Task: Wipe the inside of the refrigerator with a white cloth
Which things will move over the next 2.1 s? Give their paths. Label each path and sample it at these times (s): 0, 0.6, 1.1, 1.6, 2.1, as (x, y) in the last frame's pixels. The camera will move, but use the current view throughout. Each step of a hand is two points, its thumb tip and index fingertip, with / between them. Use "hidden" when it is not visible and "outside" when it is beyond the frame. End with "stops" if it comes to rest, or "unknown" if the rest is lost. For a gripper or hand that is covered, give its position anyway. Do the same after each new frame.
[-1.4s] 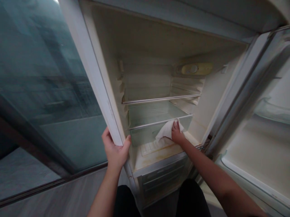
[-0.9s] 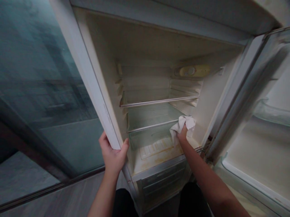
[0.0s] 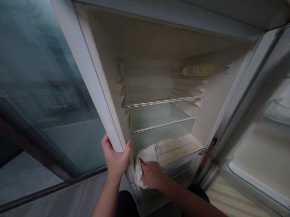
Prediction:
white cloth: (145, 162) (191, 141) (175, 154) (137, 162) (135, 144)
right hand: (142, 173)/(140, 160) (180, 145)/(184, 140) (165, 155)/(170, 148) (134, 168)/(129, 165) (128, 163)/(122, 154)

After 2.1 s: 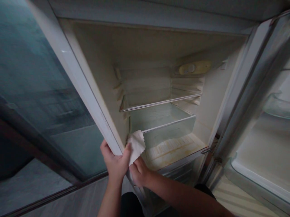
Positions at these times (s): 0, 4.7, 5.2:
white cloth: (135, 146) (170, 136) (192, 141)
right hand: (129, 165)/(122, 157) (162, 139)/(160, 137) (185, 140)/(185, 136)

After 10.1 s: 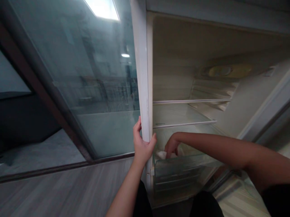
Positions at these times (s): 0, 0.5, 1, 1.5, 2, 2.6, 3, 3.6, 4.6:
white cloth: (164, 154) (185, 147) (181, 138) (177, 130) (171, 137) (160, 131) (203, 132) (206, 141) (198, 145)
clear plastic crisper drawer: (190, 148) (190, 148) (190, 148) (182, 127) (178, 124) stops
right hand: (168, 165)/(171, 163) (186, 149)/(187, 149) unknown

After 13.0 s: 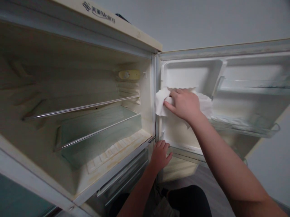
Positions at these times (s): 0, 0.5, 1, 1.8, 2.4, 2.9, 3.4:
white cloth: (181, 104) (172, 106) (184, 106) (187, 113) (182, 110) (176, 104) (186, 111)
right hand: (166, 101)/(172, 95) (160, 107)/(166, 100) (182, 109)/(186, 99) (173, 109)/(177, 104) (166, 110)/(175, 101) (162, 105)/(165, 99) (179, 108)/(189, 104)

